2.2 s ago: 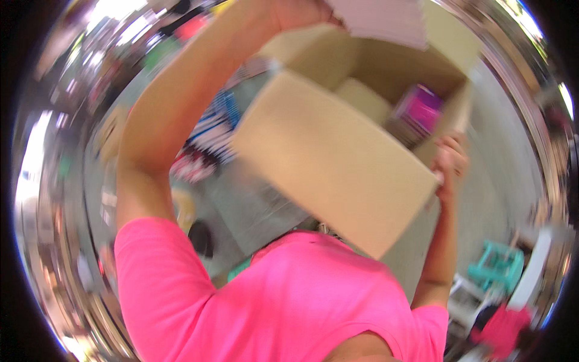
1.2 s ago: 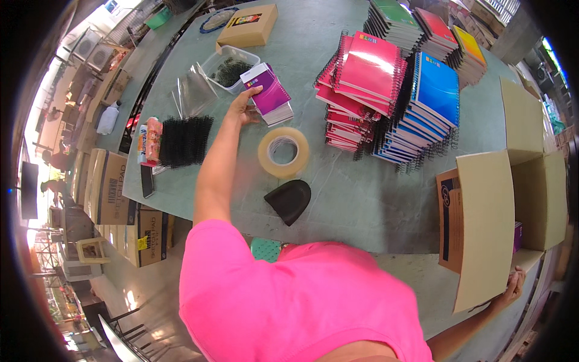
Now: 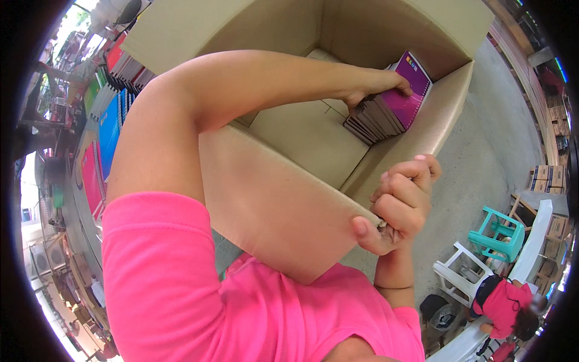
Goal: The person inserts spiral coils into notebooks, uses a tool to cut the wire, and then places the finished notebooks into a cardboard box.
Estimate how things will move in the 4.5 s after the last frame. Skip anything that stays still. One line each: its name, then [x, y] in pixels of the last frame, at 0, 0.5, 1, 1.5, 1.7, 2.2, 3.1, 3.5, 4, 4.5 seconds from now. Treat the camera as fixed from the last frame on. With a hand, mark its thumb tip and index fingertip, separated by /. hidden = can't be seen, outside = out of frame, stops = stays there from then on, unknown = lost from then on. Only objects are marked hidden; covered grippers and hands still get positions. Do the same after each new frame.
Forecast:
large open cardboard box: [312, 127] [310, 126] [316, 127] [312, 125] [311, 126] [314, 114] [332, 106] [304, 126] [305, 122] [355, 79]
thick stack of purple notebooks: [400, 95] [399, 93] [390, 93] [392, 92] [390, 92] [392, 88] [403, 94] [387, 99] [389, 98] [394, 87]
left hand: [415, 95]/[405, 105] [422, 95]/[410, 102] [400, 94]/[389, 94] [403, 97]/[389, 99] [403, 95]/[392, 101] [398, 83]/[393, 99] [411, 89]/[397, 99] [397, 93]/[393, 100] [402, 88]/[398, 100] [390, 68]/[385, 79]
right hand: [347, 219]/[383, 216] [348, 218]/[382, 216] [354, 221]/[386, 216] [356, 216]/[388, 212] [355, 217]/[388, 212] [352, 215]/[385, 212] [349, 213]/[382, 211] [345, 218]/[381, 218] [350, 217]/[385, 216] [326, 204]/[363, 197]

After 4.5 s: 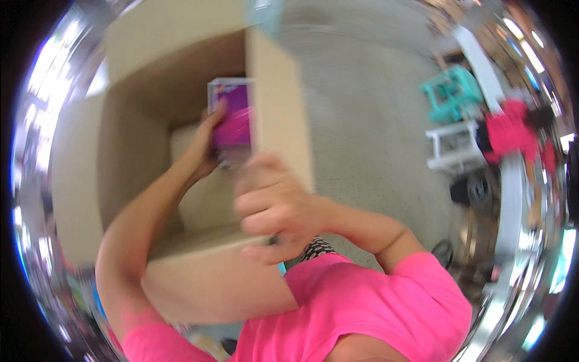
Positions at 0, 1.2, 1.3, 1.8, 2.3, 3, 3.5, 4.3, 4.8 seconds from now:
large open cardboard box: [185, 163] [170, 246] [165, 238] [164, 223] [162, 247] [206, 185] [212, 198] [212, 170] [141, 163]
thick stack of purple notebooks: [232, 118] outside outside outside outside stops
stack of purple spiral notebooks: [228, 177] [228, 177] [228, 177] [228, 177] [228, 177] [252, 137] [261, 133] [116, 149] hidden
left hand: [223, 102]/[233, 108] outside outside outside/[166, 357] outside [252, 125]/[264, 136] [266, 125]/[273, 134] [83, 144]/[107, 126] unknown
right hand: [247, 255]/[267, 227] [269, 188]/[284, 167] [276, 179]/[291, 160] [284, 170]/[295, 148] [273, 236]/[273, 194] [271, 269]/[282, 254] [276, 267]/[296, 253] [266, 260]/[267, 250] [295, 57]/[304, 23]

